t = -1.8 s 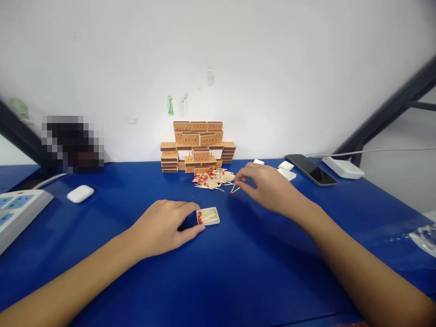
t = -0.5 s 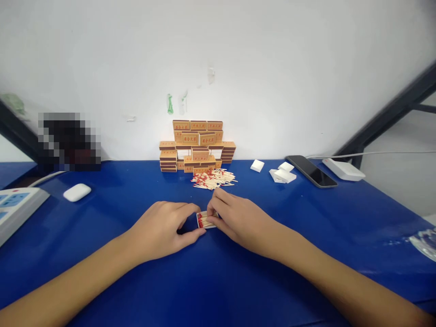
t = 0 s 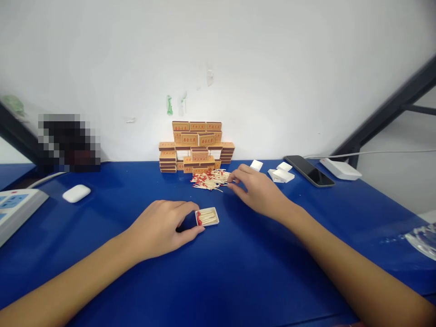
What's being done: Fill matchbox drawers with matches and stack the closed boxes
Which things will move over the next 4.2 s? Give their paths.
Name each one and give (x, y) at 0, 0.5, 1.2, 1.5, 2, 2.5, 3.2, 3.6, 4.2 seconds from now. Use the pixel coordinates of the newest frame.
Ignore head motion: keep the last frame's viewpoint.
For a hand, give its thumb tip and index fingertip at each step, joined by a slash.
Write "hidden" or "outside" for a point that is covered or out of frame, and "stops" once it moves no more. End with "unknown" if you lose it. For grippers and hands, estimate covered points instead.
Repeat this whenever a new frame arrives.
few red-tipped matches: hidden (228, 186) (207, 215) (206, 216) hidden hidden hidden hidden hidden
small bunch of red-tipped matches: hidden hidden hidden hidden hidden hidden (210, 189) (213, 190) (212, 204)
right hand: (231, 183)/(230, 184) (232, 186)/(233, 189) (212, 212)/(211, 215) (210, 211)/(211, 214) (220, 194)/(219, 191) (211, 181)/(210, 181) (211, 189)/(213, 189) (214, 191)/(219, 192) (213, 202)/(217, 208)

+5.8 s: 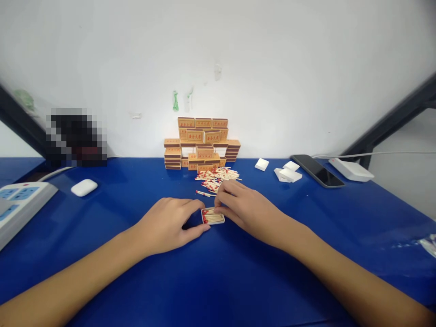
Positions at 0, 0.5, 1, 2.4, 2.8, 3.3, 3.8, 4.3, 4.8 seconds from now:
white matchbox drawer: (213, 216) (213, 215) (212, 215) (204, 201) (202, 197) (198, 191) (194, 183) (200, 187) (201, 188)
orange matchbox sleeve: (234, 143) (234, 143) (234, 143) (234, 143) (234, 143) (233, 140) (245, 150) (222, 186) (223, 187)
left hand: (207, 224)/(203, 214) (207, 225)/(203, 214) (207, 225)/(201, 215) (198, 209)/(195, 199) (193, 205)/(193, 194) (189, 198)/(189, 186) (188, 193)/(187, 182) (194, 197)/(194, 185) (196, 195)/(195, 184)
right hand: (217, 207)/(218, 210) (218, 208)/(220, 211) (215, 209)/(214, 212) (253, 172)/(256, 174) (238, 157)/(239, 152) (233, 145)/(235, 138) (246, 162)/(248, 149) (228, 195)/(224, 178) (227, 199)/(225, 181)

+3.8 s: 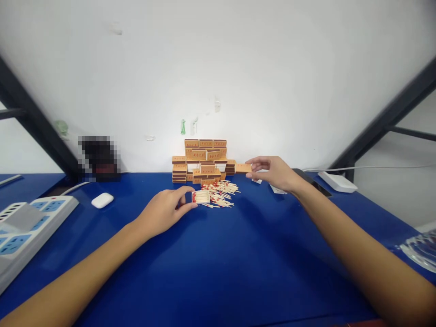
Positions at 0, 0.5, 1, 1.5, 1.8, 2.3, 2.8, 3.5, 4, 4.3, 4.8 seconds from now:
white matchbox drawer: (201, 196) (206, 200) (207, 201) (208, 200) (207, 207) hidden hidden hidden hidden hidden hidden
orange matchbox sleeve: (243, 168) (226, 198) (227, 199) (225, 201) (221, 206) (221, 199) (221, 205) (219, 210) (220, 214) (199, 193) (177, 163)
left hand: (196, 205)/(195, 195) (202, 208)/(201, 197) (204, 206)/(202, 197) (206, 208)/(203, 196) (212, 214)/(209, 198) (214, 206)/(208, 196) (221, 215)/(212, 201) (222, 221)/(215, 207) (224, 226)/(217, 211) (205, 201)/(196, 188) (190, 163)/(171, 160)
right hand: (245, 178)/(246, 167) (231, 207)/(227, 192) (230, 210)/(227, 195) (229, 213)/(226, 195) (225, 218)/(219, 197) (223, 213)/(222, 192) (220, 220)/(217, 197) (219, 231)/(213, 201) (223, 225)/(218, 208) (220, 218)/(216, 200) (227, 207)/(227, 209)

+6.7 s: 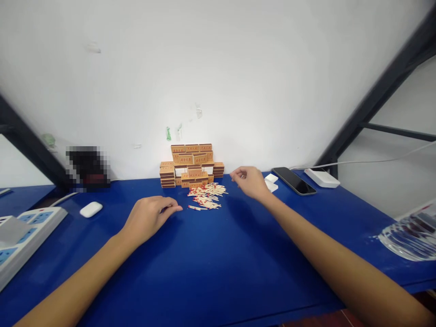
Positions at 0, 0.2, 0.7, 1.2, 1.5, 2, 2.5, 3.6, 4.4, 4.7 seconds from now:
white matchbox drawer: (245, 178) (245, 178) (234, 186) (196, 227) (196, 223) stops
small bunch of red-tipped matches: hidden hidden hidden hidden hidden (208, 203) (210, 206) (201, 223) stops
left hand: (180, 207)/(178, 210) (179, 207)/(178, 210) (179, 205)/(180, 207) (194, 240)/(198, 214) (189, 235)/(191, 219) (192, 230)/(190, 221) (194, 230)/(192, 221) (194, 231)/(192, 223) stops
right hand: (233, 173)/(231, 178) (245, 166)/(245, 167) (237, 191)/(237, 193) (209, 217)/(200, 222) (222, 196)/(222, 198) (208, 206)/(212, 206) (210, 206)/(212, 208) (204, 222)/(205, 223) (200, 223)/(200, 225) (198, 228)/(198, 231)

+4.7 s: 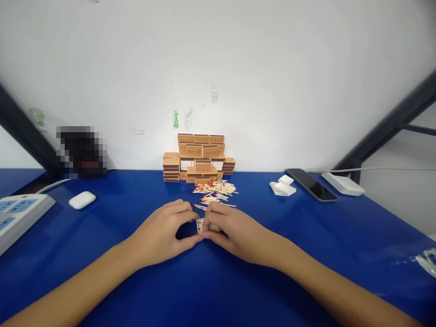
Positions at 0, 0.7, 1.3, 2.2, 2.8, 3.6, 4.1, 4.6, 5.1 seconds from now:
right hand: (206, 233)/(205, 235) (211, 217)/(211, 221) (219, 228)/(218, 234) (214, 220)/(211, 225) (212, 224)/(207, 229) (236, 197)/(237, 201) (230, 208)/(234, 211) (228, 206)/(230, 211) (220, 212)/(221, 212)

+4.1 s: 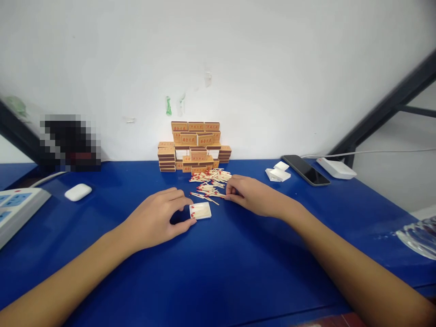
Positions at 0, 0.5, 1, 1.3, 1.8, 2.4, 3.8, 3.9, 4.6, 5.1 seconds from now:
white matchbox drawer: (200, 211) (202, 213) (202, 213) (202, 211) (203, 213) (206, 216) (205, 213) (204, 212) (205, 218) (207, 223)
small bunch of red-tipped matches: (222, 195) (221, 195) (217, 198) (216, 199) (219, 199) (208, 216) (206, 213) (206, 216) (206, 219) (207, 223)
left hand: (194, 218)/(195, 208) (195, 220)/(197, 210) (196, 221)/(196, 210) (195, 221)/(195, 210) (197, 222)/(198, 211) (200, 225)/(199, 213) (199, 221)/(198, 209) (199, 221)/(199, 209) (199, 224)/(198, 217) (199, 228)/(201, 220)
right hand: (225, 196)/(229, 199) (223, 194)/(225, 198) (216, 200)/(216, 200) (218, 200)/(222, 204) (216, 198)/(218, 201) (213, 211)/(212, 212) (211, 211)/(209, 214) (211, 213)/(211, 218) (208, 217)/(209, 220) (211, 219)/(214, 225)

